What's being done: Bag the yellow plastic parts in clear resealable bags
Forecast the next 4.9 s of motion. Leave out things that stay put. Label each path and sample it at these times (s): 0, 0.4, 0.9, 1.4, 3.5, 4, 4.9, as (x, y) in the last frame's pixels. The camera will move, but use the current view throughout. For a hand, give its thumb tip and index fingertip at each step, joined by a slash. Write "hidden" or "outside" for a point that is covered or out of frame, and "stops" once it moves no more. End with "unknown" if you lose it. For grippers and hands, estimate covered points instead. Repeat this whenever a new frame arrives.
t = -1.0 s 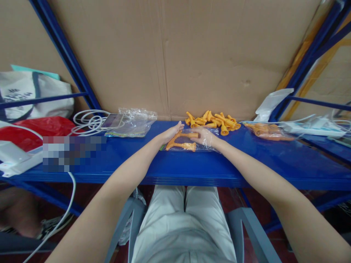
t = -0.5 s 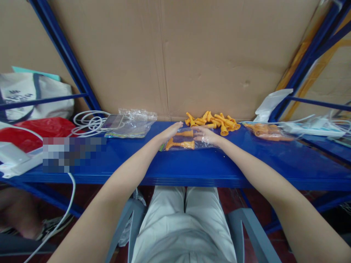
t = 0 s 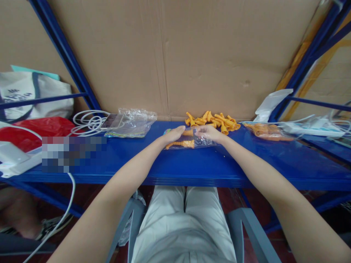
clear resealable bag with colorful header: (186, 140) (185, 139) (186, 139) (186, 139) (179, 133) stops
yellow plastic horn-shaped part: (184, 133) (182, 134) (181, 133) (183, 133) (175, 129) stops
yellow plastic horn-shaped part: (224, 129) (224, 129) (224, 129) (224, 129) (223, 130) (220, 131) (217, 118)
left hand: (184, 126)/(187, 126) (173, 118)/(177, 122) (175, 118)/(178, 123) unknown
right hand: (193, 136)/(196, 136) (193, 140)/(192, 138) (193, 142)/(190, 141) (194, 139)/(191, 136) (222, 129)/(214, 128) (221, 131)/(211, 128) (214, 121)/(214, 122)

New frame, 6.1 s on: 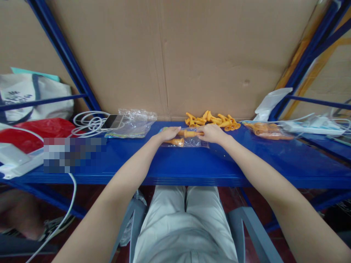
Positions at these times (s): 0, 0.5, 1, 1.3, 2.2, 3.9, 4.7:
yellow plastic horn-shaped part: (192, 134) (195, 128) (194, 131) (193, 132) (186, 130) (180, 131) hidden
right hand: (198, 134)/(197, 134) (198, 130)/(198, 130) (201, 135)/(198, 133) (202, 135)/(197, 133) (195, 131)/(190, 127) (192, 135)/(192, 139) (186, 142)/(178, 140)

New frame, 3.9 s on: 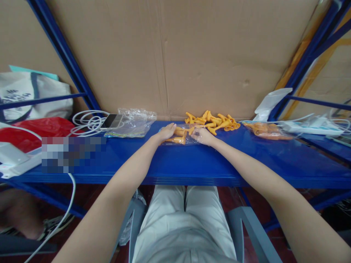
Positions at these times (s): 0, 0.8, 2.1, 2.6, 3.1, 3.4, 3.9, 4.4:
yellow plastic horn-shaped part: (213, 130) (213, 130) (213, 130) (213, 130) (211, 130) (213, 129) (203, 132) (190, 133)
right hand: (191, 135)/(192, 138) (186, 142)/(178, 140) (194, 138)/(184, 132) (197, 131)/(189, 131) (210, 128)/(210, 132) (212, 127)/(211, 128) (211, 130)/(205, 129) (200, 134)/(193, 132)

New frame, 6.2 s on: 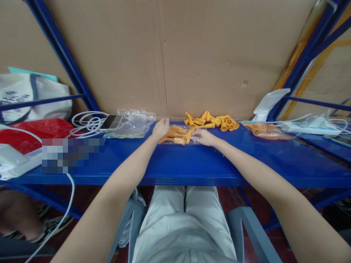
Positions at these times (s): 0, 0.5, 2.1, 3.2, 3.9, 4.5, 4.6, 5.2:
yellow plastic horn-shaped part: hidden hidden (211, 138) (195, 132) (191, 132) (191, 135) (191, 135) (188, 134)
left hand: (167, 119)/(168, 122) (176, 124)/(177, 122) (174, 123)/(176, 125) unknown
right hand: (190, 137)/(190, 141) (192, 135)/(190, 138) (208, 132)/(205, 131) (204, 132)/(204, 133) (194, 134)/(195, 134) (196, 134)/(197, 129) (196, 134)/(198, 129) (192, 132)/(193, 129)

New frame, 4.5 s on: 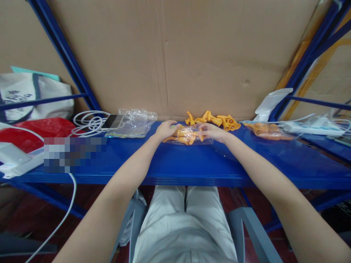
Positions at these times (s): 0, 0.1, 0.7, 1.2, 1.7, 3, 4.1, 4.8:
clear resealable bag with colorful header: (184, 136) (184, 136) (181, 135) (180, 135) (181, 136) (189, 143) (189, 147) (189, 148)
left hand: (179, 125)/(178, 124) (182, 126)/(182, 128) (181, 122)/(183, 125) (168, 120)/(170, 125) (170, 125)/(171, 127) (172, 122)/(173, 130) (181, 129)/(179, 129) (179, 132)/(179, 130)
right hand: (197, 134)/(198, 129) (197, 134)/(200, 128) (193, 132)/(194, 129) (191, 133)/(194, 130) (189, 134)/(195, 134) (207, 122)/(212, 131) (199, 126)/(201, 128) (201, 135)/(201, 132)

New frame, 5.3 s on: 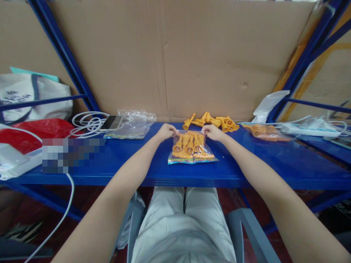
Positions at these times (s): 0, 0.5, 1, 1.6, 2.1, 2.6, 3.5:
clear resealable bag with colorful header: (191, 147) (191, 147) (190, 148) (191, 148) (187, 146) (184, 145) (189, 147)
left hand: (174, 134)/(178, 134) (178, 134)/(178, 137) (184, 133)/(180, 139) (185, 132)/(189, 133) (183, 134)/(190, 135) (190, 133)/(192, 133) (192, 132)/(192, 138)

